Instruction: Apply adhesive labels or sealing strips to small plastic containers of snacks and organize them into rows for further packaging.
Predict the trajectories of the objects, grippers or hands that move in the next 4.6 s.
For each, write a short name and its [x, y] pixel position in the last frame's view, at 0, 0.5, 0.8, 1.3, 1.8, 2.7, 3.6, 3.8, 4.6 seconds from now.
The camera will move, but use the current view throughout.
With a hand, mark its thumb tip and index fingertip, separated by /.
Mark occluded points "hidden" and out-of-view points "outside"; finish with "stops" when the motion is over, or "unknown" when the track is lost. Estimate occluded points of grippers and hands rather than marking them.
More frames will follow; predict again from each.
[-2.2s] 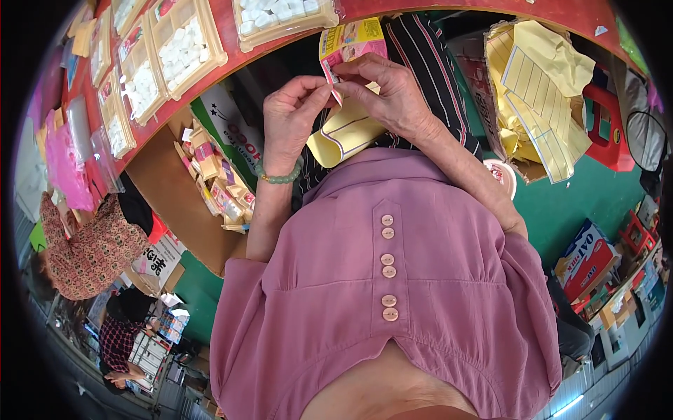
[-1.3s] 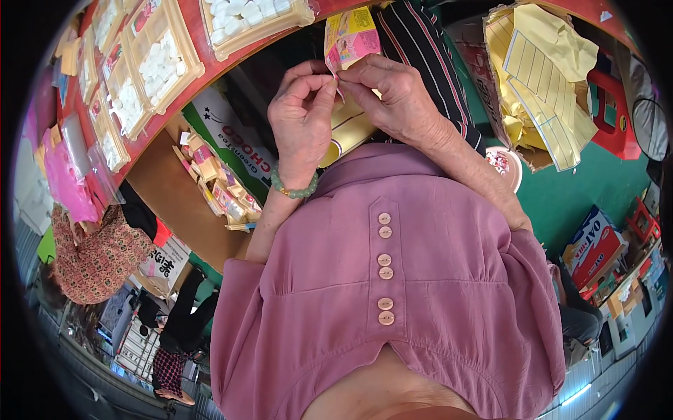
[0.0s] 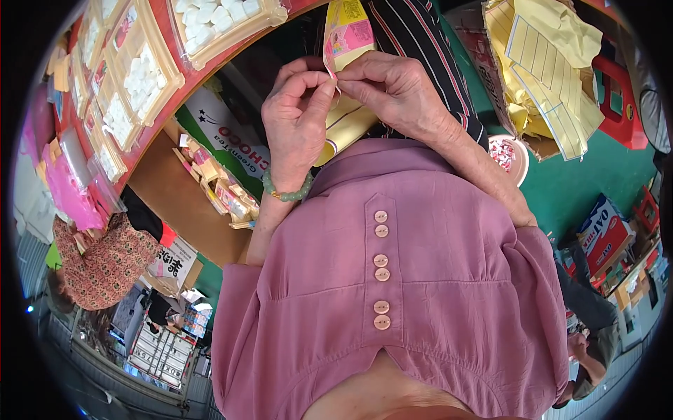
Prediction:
pink label strip: [349, 38] [355, 36] [359, 36] [355, 37] [352, 38] [344, 40] [444, 42] [478, 29] [395, 99]
yellow label backing sheet: [348, 119] [349, 119] [349, 118] [346, 121] [344, 122] [340, 120] [321, 89] [321, 81] [339, 77]
left hand: [328, 84]/[330, 83] [334, 86]/[336, 83] [336, 88]/[339, 86] [332, 91]/[336, 90] [330, 94]/[332, 94] [325, 86]/[319, 88] [264, 82]/[262, 88] [265, 80]/[251, 81] [337, 121]/[359, 114]
right hand: [346, 87]/[341, 82] [350, 88]/[347, 83] [353, 88]/[348, 86] [350, 87]/[343, 86] [346, 89]/[342, 87] [339, 87]/[337, 88] [507, 69]/[493, 62] [541, 93]/[532, 82] [380, 161]/[372, 142]

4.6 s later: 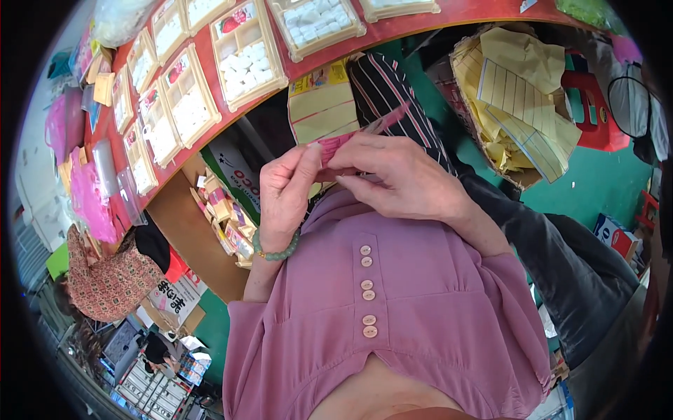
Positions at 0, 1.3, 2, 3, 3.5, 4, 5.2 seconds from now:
pink label strip: [357, 134] outside outside outside outside stops
beige tray of white candies: [397, 5] [397, 5] [397, 5] [397, 5] [397, 5] [397, 5] outside
left hand: [319, 151]/[336, 148] outside outside outside outside outside outside
right hand: [350, 179]/[342, 165] outside outside outside outside outside outside

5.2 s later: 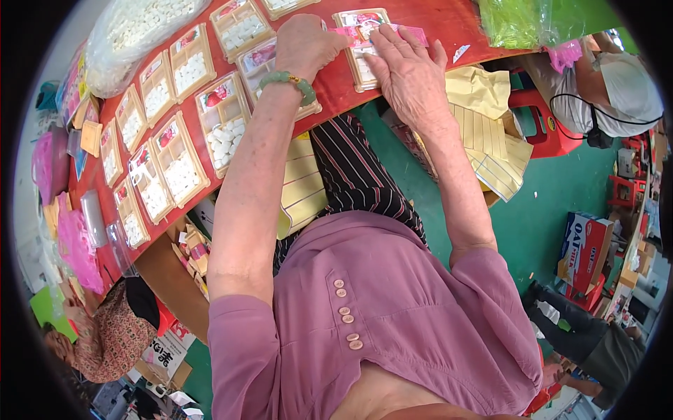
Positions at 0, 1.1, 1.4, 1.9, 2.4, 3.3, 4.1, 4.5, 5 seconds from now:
pink label strip: [370, 36] [391, 64] [395, 66] [414, 85] [420, 100] [407, 132] [408, 168] [396, 212] [379, 248]
beige tray of white candies: [366, 50] [379, 78] [382, 78] [402, 96] [408, 107] [389, 130] [408, 158] [416, 188] [396, 255]
left hand: [349, 40]/[324, 43] [369, 57]/[330, 49] [373, 55]/[343, 51] [395, 77]/[369, 61] [400, 93]/[365, 67] [391, 146]/[392, 124] [392, 178]/[398, 155] [385, 224]/[396, 185] [343, 251]/[348, 239]
right hand: [370, 59]/[377, 34] [384, 99]/[396, 66] [405, 100]/[422, 71] [434, 100]/[421, 97] [436, 108]/[428, 101] [423, 137]/[465, 122] [427, 175]/[425, 156] [420, 208]/[413, 192] [397, 258]/[390, 248]

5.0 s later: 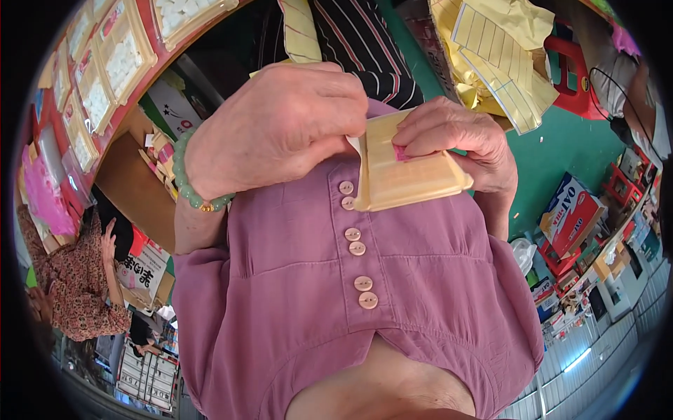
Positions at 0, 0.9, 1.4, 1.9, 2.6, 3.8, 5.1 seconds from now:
pink label strip: [401, 153] [368, 165] [358, 144] hidden hidden hidden hidden
beige tray of white candies: [408, 163] [376, 185] [371, 166] [361, 133] [356, 58] hidden hidden
beige tray of white candies: [192, 13] [192, 13] [192, 13] [192, 13] [192, 13] [192, 13] outside
left hand: [346, 150]/[358, 132] [351, 158]/[349, 156] [350, 145]/[351, 136] [333, 127]/[346, 123] [349, 84]/[359, 59] [165, 194]/[148, 205] [246, 30]/[208, 3]
right hand: [423, 171]/[413, 155] [394, 169]/[381, 165] [392, 151]/[381, 143] [375, 143]/[374, 126] [369, 93]/[354, 57] [363, 13]/outside outside

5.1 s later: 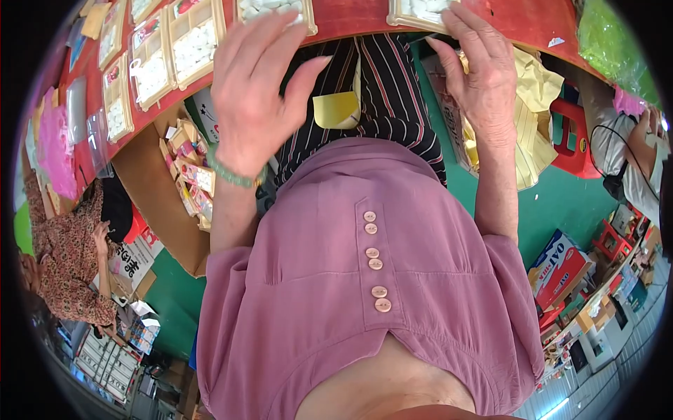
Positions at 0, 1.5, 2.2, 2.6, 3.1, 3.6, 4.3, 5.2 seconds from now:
yellow label backing sheet: [342, 105] [326, 101] [327, 99] [331, 103] [338, 101] [324, 92] [333, 99] [335, 102]
beige tray of white candies: [423, 9] outside stops
left hand: [322, 66]/[302, 32] [301, 73]/[303, 78] [309, 99]/[312, 108] [319, 100]/[317, 109] [331, 69]/[329, 72] [304, 72]/[309, 77] [315, 97]/[322, 98] [321, 102]/[325, 101]
right hand: [439, 44]/[450, 13] [338, 150]/[339, 135] [334, 118]/[337, 105] [339, 124]/[338, 106] [346, 129]/[347, 114] [339, 122]/[341, 106] [344, 96]/[342, 89] [339, 100]/[336, 93]

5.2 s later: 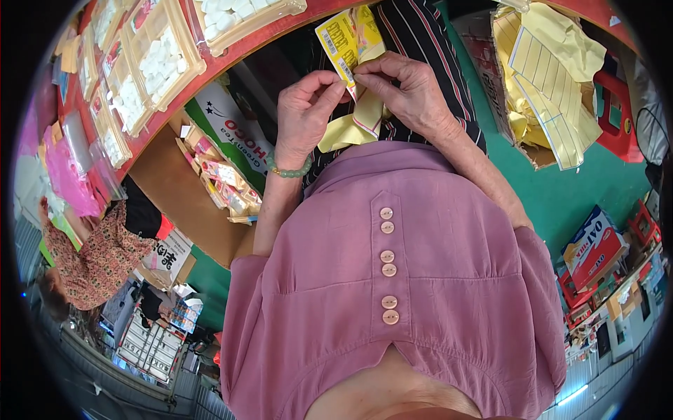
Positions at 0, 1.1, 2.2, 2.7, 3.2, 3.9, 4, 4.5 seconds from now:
yellow label backing sheet: [360, 82] [368, 72] [365, 72] [359, 75] [357, 67] [353, 89] [346, 88] [342, 81]
left hand: [343, 83]/[347, 82] [350, 88]/[350, 87] [347, 89]/[347, 89] [342, 97]/[342, 97] [338, 90]/[342, 92] [333, 94]/[338, 96] [332, 94]/[335, 95] [332, 84]/[328, 92]
right hand: [364, 80]/[360, 71] [370, 88]/[365, 83] [364, 92]/[359, 88] [362, 98]/[357, 93] [359, 87]/[359, 83] [352, 81]/[352, 83] [349, 80]/[350, 83] [346, 79]/[346, 80]

